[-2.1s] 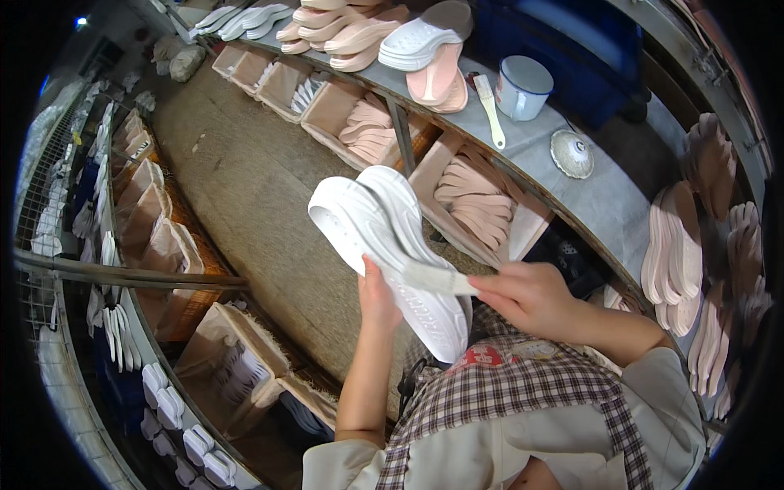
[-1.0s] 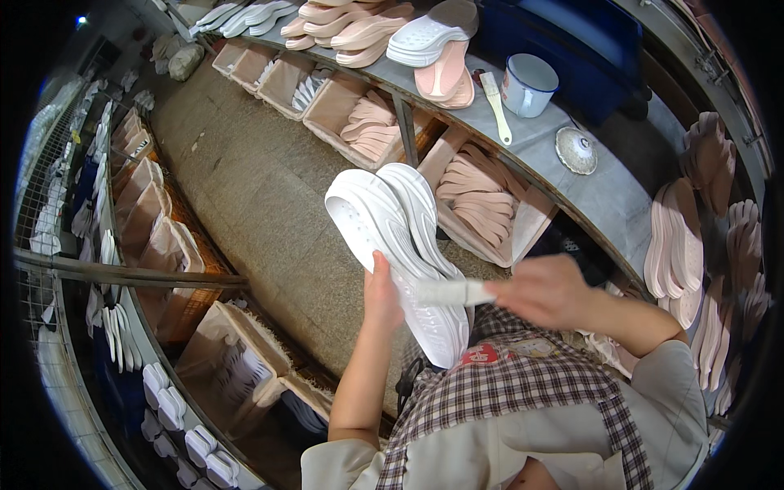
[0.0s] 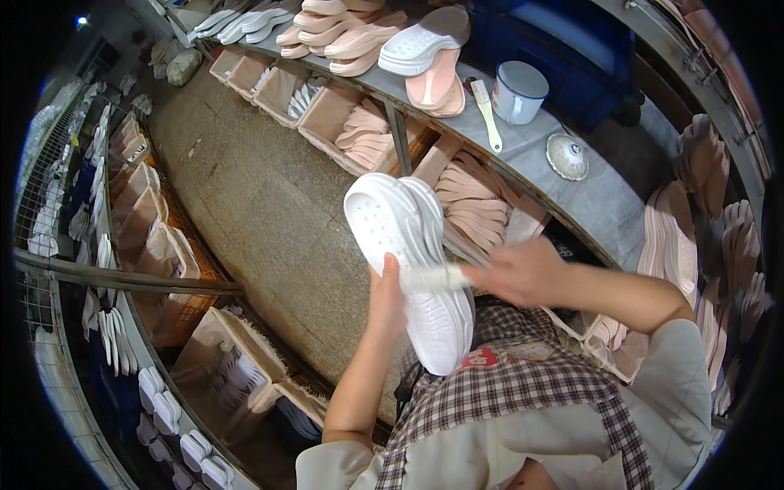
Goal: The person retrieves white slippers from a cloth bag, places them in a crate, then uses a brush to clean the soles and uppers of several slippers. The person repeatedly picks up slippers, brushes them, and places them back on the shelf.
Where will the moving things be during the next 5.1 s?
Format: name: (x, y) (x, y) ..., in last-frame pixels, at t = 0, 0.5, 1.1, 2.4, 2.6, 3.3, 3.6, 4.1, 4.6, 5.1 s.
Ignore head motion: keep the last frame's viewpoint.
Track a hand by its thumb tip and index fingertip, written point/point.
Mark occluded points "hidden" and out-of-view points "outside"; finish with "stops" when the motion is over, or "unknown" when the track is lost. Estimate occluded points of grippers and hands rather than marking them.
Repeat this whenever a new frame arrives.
white shoe sole with black tread: (436, 243) (439, 254) (439, 259) (440, 249) (424, 252) (442, 247) (425, 263) (421, 256) (426, 249) (437, 268)
cream-handled flat brush: (448, 277) (454, 291) (451, 233) (456, 135) (463, 300) (468, 278) (549, 68) (535, 80) (484, 215) (412, 257)
left hand: (393, 255)/(386, 242) (393, 260)/(383, 247) (389, 261)/(394, 246) (386, 257)/(383, 238) (374, 260)/(361, 244) (390, 262)/(376, 246) (375, 260)/(380, 252) (372, 262)/(391, 249) (375, 253)/(394, 243) (379, 263)/(384, 251)
right hand: (479, 279)/(465, 268) (479, 289)/(464, 275) (480, 241)/(467, 227) (482, 189)/(473, 165) (490, 289)/(478, 275) (491, 280)/(479, 268) (554, 86)/(554, 87) (547, 85)/(550, 84) (515, 222)/(506, 207) (451, 271)/(437, 256)

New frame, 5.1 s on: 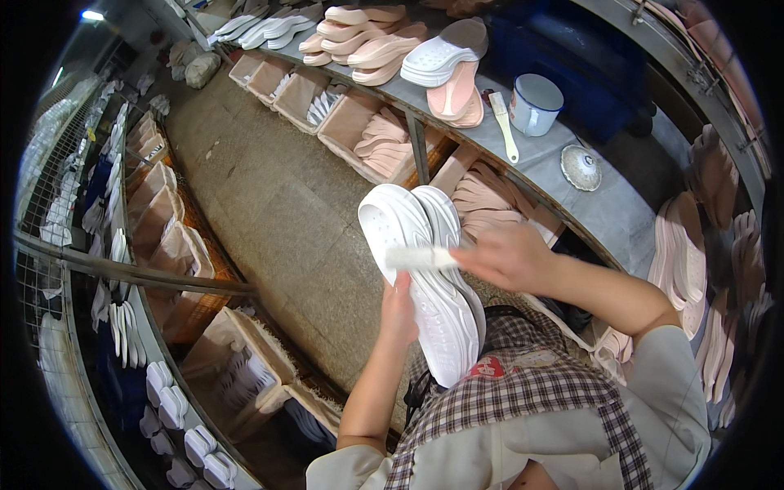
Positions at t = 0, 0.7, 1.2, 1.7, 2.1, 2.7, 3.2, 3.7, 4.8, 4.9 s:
white shoe sole with black tread: (416, 284) (400, 286) (392, 278) (350, 273) (329, 271) (456, 281) (648, 435) (669, 460) hidden hidden
white shoe sole with black tread: (453, 274) (442, 275) (440, 257) (388, 254) (366, 257) (509, 291) (639, 465) outside hidden hidden
cream-handled flat brush: (435, 257) (432, 246) (452, 276) (568, 178) (547, 148) (561, 156) hidden hidden hidden hidden
left hand: (398, 267)/(402, 257) (400, 276)/(417, 256) (389, 273)/(410, 247) (342, 261)/(362, 233) (345, 240)/(368, 233) (485, 268)/(505, 262) (662, 426)/(671, 421) (673, 461)/(675, 464) unknown
right hand: (469, 275)/(456, 260) (469, 254)/(458, 238) (489, 277)/(479, 254) (572, 182)/(566, 179) (560, 157)/(560, 151) (508, 383)/(529, 306) (636, 488)/(640, 453) outside/(657, 484) unknown

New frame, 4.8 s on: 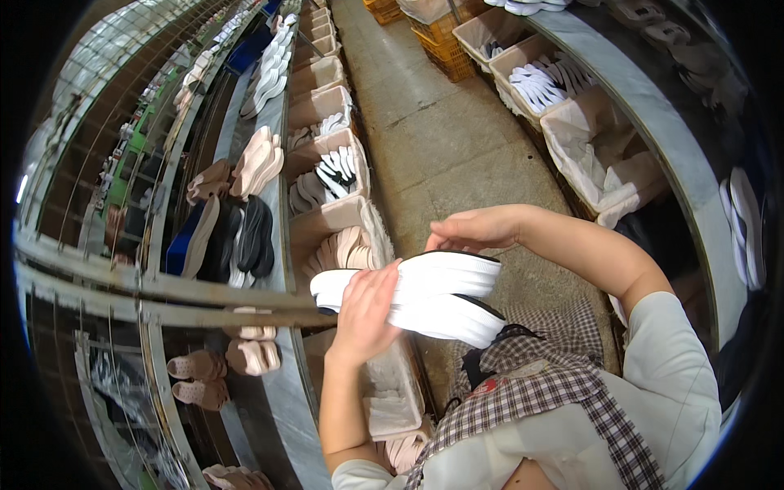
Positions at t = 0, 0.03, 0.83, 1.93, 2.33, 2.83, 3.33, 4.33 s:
white shoe sole with black tread: (429, 317) (428, 305) (326, 99) (302, 31) (299, 29) (292, 28) (280, 28) (267, 98)
white shoe sole with black tread: (416, 277) (415, 266) (341, 83) (338, 16) (327, 18) (302, 24) (290, 29) (275, 100)
left hand: (400, 316)/(393, 272) (396, 298)/(394, 252) (333, 91)/(343, 88) (301, 30)/(307, 25) (300, 28)/(305, 25) (313, 22)/(312, 24) (296, 27)/(294, 33) (278, 97)/(276, 104)
right hand: (430, 227)/(425, 270) (428, 217)/(425, 255) (356, 85)/(347, 68) (344, 0)/(338, 10) (334, 1)/(329, 12) (317, 7)/(308, 11) (304, 10)/(297, 18) (297, 66)/(280, 82)

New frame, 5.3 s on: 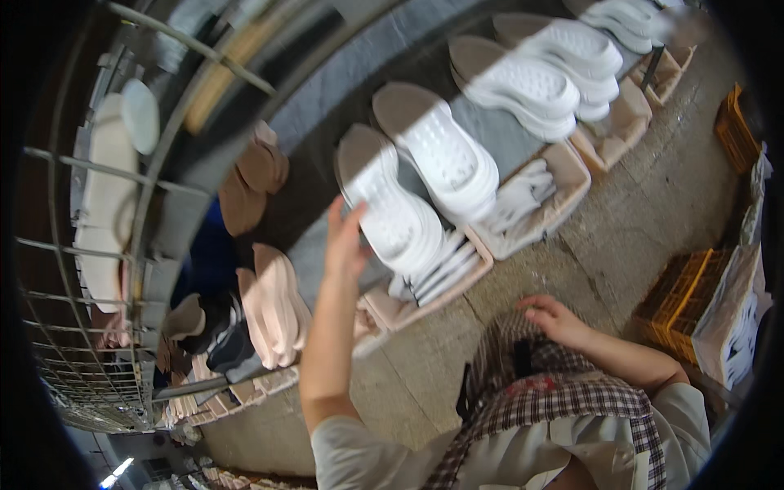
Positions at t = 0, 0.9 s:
white shoe sole with black tread: (386, 198) (396, 183)
white shoe sole with black tread: (414, 260) (401, 222)
left hand: (363, 201)/(347, 195) (226, 338)/(203, 321)
right hand: (527, 315)/(522, 308) (522, 406)/(527, 390)

